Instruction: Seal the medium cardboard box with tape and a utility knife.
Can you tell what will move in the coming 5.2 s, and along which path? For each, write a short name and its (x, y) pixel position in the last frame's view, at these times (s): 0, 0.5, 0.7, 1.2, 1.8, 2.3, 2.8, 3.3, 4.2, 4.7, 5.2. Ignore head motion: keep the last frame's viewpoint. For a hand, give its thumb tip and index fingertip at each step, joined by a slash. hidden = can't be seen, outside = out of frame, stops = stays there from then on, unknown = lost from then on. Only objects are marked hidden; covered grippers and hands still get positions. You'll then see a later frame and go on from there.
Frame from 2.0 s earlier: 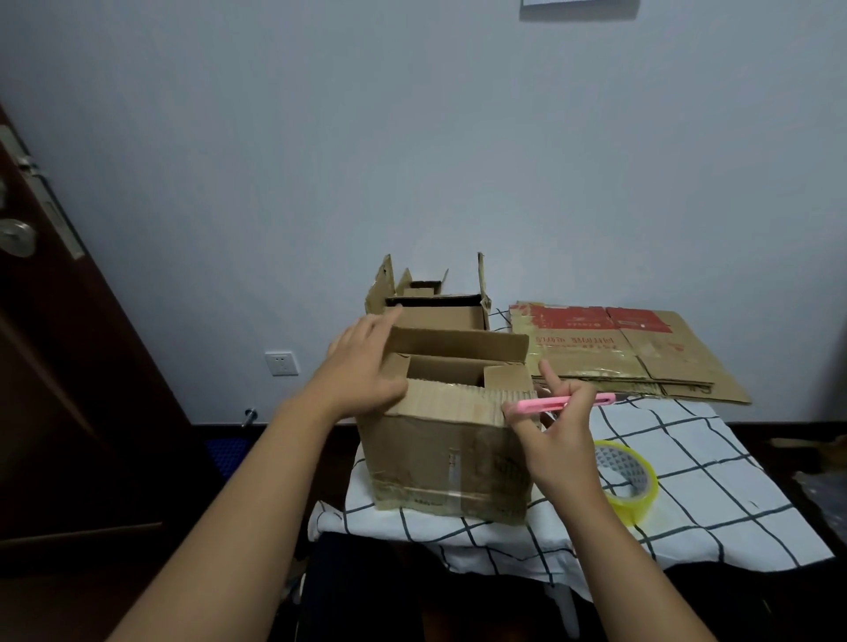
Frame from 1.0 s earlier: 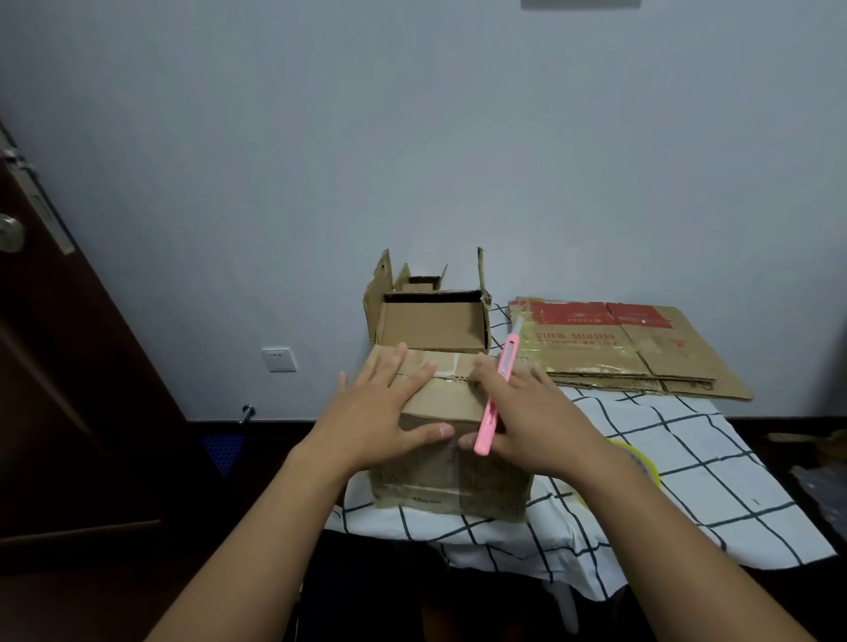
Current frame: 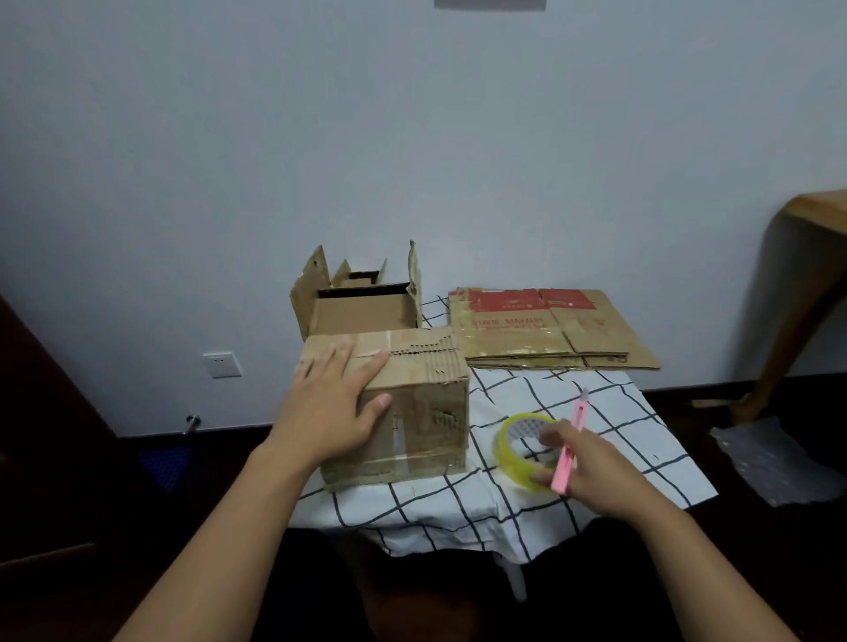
yellow tape roll: (529, 450) (538, 457) (549, 398) (373, 325) (353, 328) (358, 319) (357, 313) (348, 318) (347, 324) (345, 327) (316, 311)
pink utility knife: (570, 445) (563, 457) (586, 413) (444, 331) (436, 334) (438, 327) (443, 316) (430, 319) (436, 316) (431, 325) (401, 280)
left hand: (389, 390)/(384, 343) (401, 392)/(389, 349) (387, 365)/(390, 346) (376, 369)/(371, 331) (355, 345)/(358, 330) (356, 334)/(357, 334) (344, 334)/(349, 338) (305, 335)/(307, 345) (322, 337)/(331, 341) (314, 336)/(322, 337) (301, 329)/(315, 344)
right hand: (530, 479)/(540, 443) (553, 496)/(538, 464) (558, 435)/(549, 414) (417, 354)/(410, 334) (409, 355)/(401, 339) (411, 350)/(403, 332) (416, 337)/(408, 321) (403, 342)/(397, 322) (407, 340)/(402, 319) (401, 352)/(396, 326) (396, 333)/(378, 277)

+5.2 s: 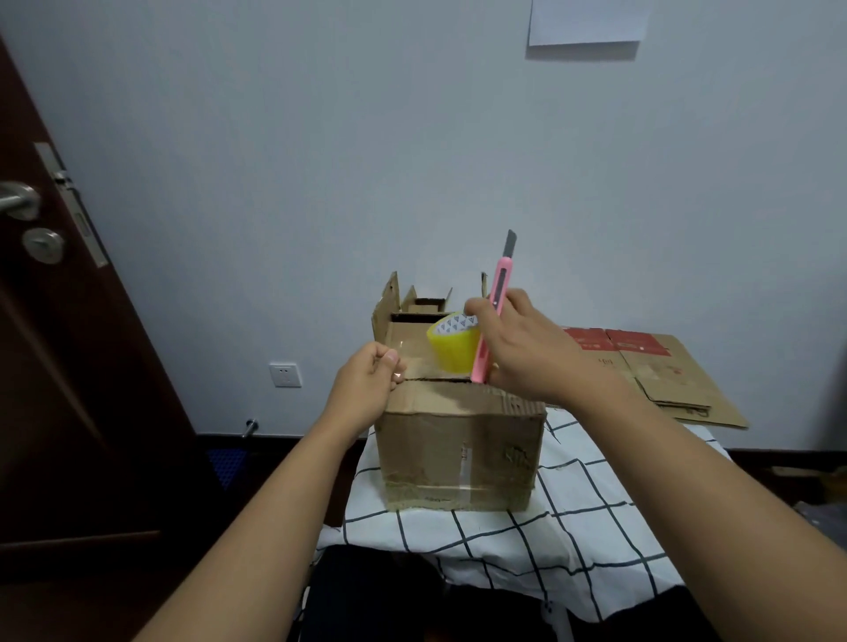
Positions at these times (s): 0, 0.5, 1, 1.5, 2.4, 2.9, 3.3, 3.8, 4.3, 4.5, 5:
yellow tape roll: (457, 343) (479, 348) (466, 349) (467, 347) (469, 347) (470, 350) (470, 353) (469, 352) (465, 352) (468, 350) (507, 349)
pink utility knife: (492, 312) (508, 305) (521, 345) (521, 345) (528, 335) (528, 337) (528, 340) (528, 341) (518, 346) (521, 349) (564, 342)
left hand: (389, 351)/(400, 366) (390, 355)/(403, 367) (372, 351)/(375, 364) (375, 352)/(379, 363) (370, 361)/(372, 371) (376, 370)/(377, 379) (379, 379)/(381, 385) (385, 400)/(392, 397) (412, 386)/(389, 352) (423, 381)/(407, 346) (443, 391)/(421, 356)
right hand: (482, 364)/(470, 309) (494, 332)/(482, 299) (477, 364)/(491, 329) (472, 365)/(493, 329) (487, 355)/(498, 323) (491, 358)/(500, 327) (490, 360)/(499, 329) (491, 362)/(500, 330) (473, 370)/(489, 331) (474, 371)/(489, 334) (520, 355)/(539, 324)

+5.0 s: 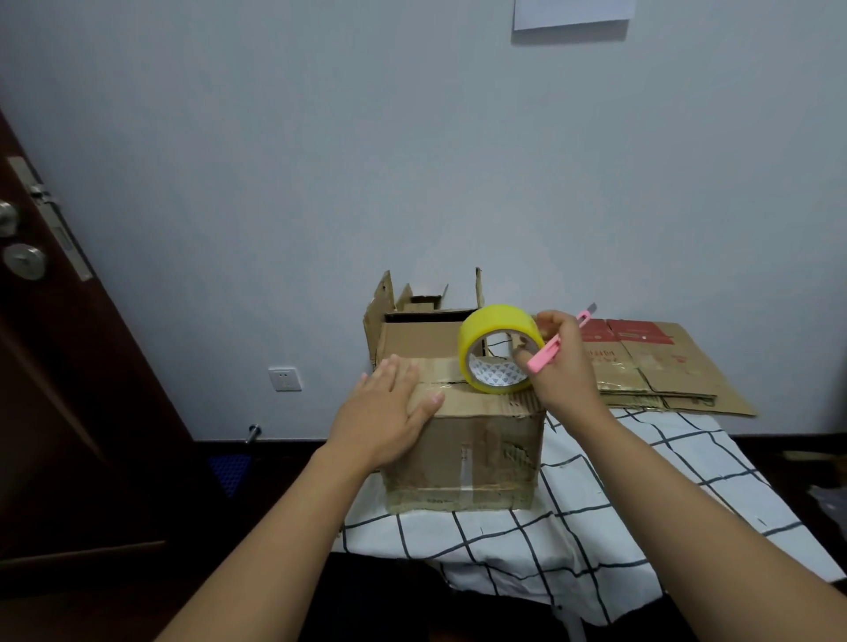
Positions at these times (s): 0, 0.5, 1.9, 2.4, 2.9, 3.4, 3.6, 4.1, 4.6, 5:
yellow tape roll: (500, 348) (503, 351) (544, 346) (536, 346) (583, 366) (580, 377) (595, 379) (583, 419) (609, 425) (589, 429)
pink utility knife: (560, 339) (561, 358) (584, 375) (568, 375) (625, 385) (604, 411) (637, 401) (621, 433) (648, 435) (620, 441)
left hand: (436, 394)/(414, 358) (467, 413)/(425, 356) (495, 421)/(462, 361) (538, 419)/(480, 358) (536, 419)/(504, 362) (555, 406)/(525, 353) (553, 404)/(529, 356) (546, 413)/(537, 380) (546, 412)/(548, 380) (542, 397)/(542, 361)
right hand: (514, 353)/(533, 321) (523, 358)/(532, 349) (550, 359)/(548, 356) (537, 358)/(544, 364) (593, 383)/(598, 378) (573, 393)/(582, 395) (606, 396)/(613, 394) (590, 431)/(597, 406) (614, 443)/(624, 405) (588, 457)/(604, 411)

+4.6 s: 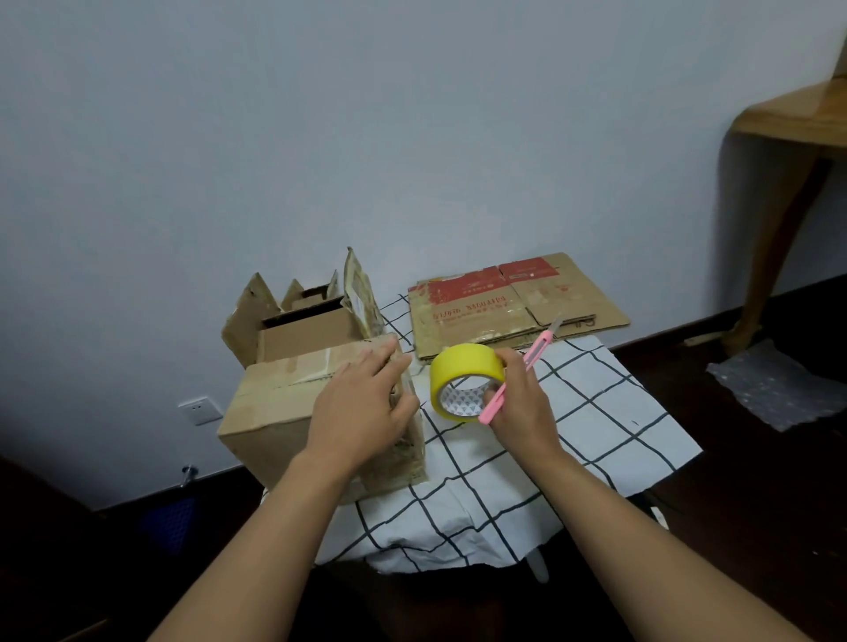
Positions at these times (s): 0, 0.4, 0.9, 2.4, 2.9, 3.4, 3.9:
yellow tape roll: (467, 381) (456, 390) (452, 394) (503, 405) (492, 395) stops
pink utility knife: (517, 376) (494, 389) (501, 397) (546, 367) (526, 348) (496, 306) (473, 330)
left hand: (408, 385)/(410, 351) (403, 371)/(401, 333) (424, 420)/(409, 382) (425, 403)/(417, 348) (416, 395)/(404, 369) (411, 398)/(396, 378) (406, 393)/(397, 381)
right hand: (491, 392)/(491, 353) (472, 412)/(472, 366) (464, 405)/(474, 382) (540, 395)/(537, 380) (499, 383)/(505, 353) (470, 310)/(456, 324) (455, 330)/(444, 345)

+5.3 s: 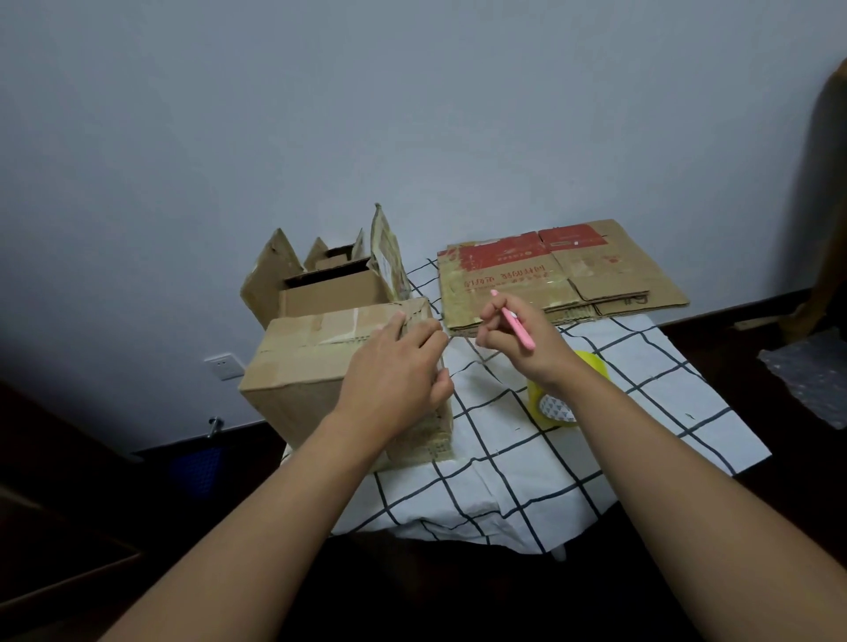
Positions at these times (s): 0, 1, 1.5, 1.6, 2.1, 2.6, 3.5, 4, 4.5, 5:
yellow tape roll: (561, 397) (561, 397) (561, 397) (561, 397) (606, 380) (632, 376) (591, 389) (588, 379) stops
pink utility knife: (513, 323) (541, 314) (562, 307) (568, 311) (647, 354) (677, 353) (657, 350) (633, 343) (631, 349) (635, 351)
left hand: (436, 371)/(428, 351) (511, 330)/(479, 302) (493, 324)/(493, 336) (499, 326)/(500, 342) (546, 317)/(559, 333) (556, 352)/(565, 356) (556, 371)/(564, 375) (569, 352)/(578, 360) (558, 370)/(558, 374) (563, 370)/(529, 382)
right hand: (480, 338)/(481, 324) (497, 331)/(503, 310) (516, 318)/(520, 304) (523, 309)/(532, 304) (604, 340)/(617, 354) (630, 349)/(635, 350) (598, 350)/(623, 356) (585, 342)/(613, 341) (577, 349)/(615, 348) (581, 350)/(615, 349)

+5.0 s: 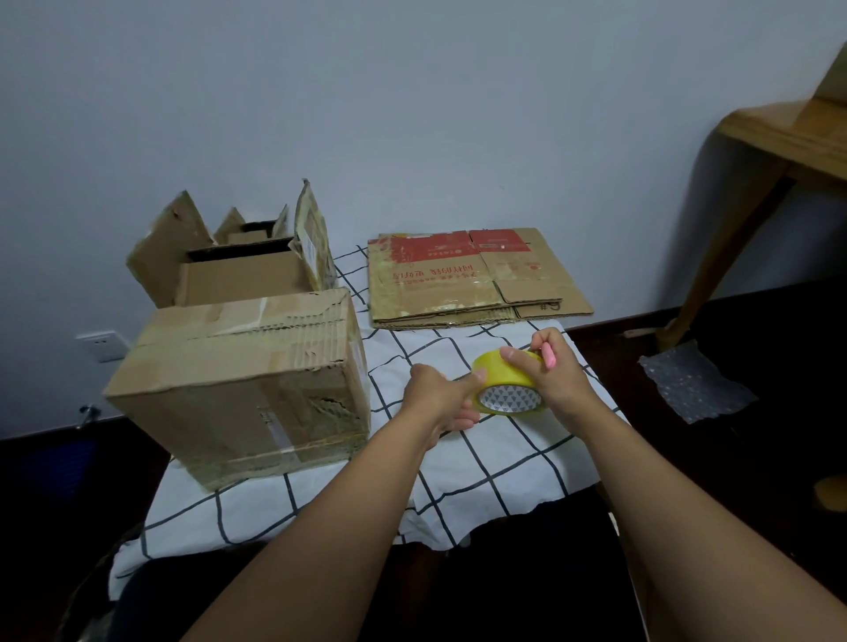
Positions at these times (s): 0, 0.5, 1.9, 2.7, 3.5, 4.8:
medium brown cardboard box: (247, 384) (247, 384) (247, 384) (236, 386) (254, 418) (257, 407)
yellow tape roll: (508, 380) (504, 401) (433, 440) (433, 440) (433, 440) (457, 413)
pink utility knife: (548, 355) (555, 370) (406, 288) (383, 313) (357, 437) (483, 420)
left hand: (482, 369)/(450, 379) (422, 380)/(426, 367) (218, 270)/(230, 255) (172, 323)/(151, 316) (238, 301)/(237, 287) (270, 414)/(257, 343)
right hand: (501, 352)/(531, 351) (520, 365)/(535, 367) (356, 287)/(397, 286) (347, 300)/(375, 307) (282, 444)/(353, 427) (476, 439)/(460, 418)

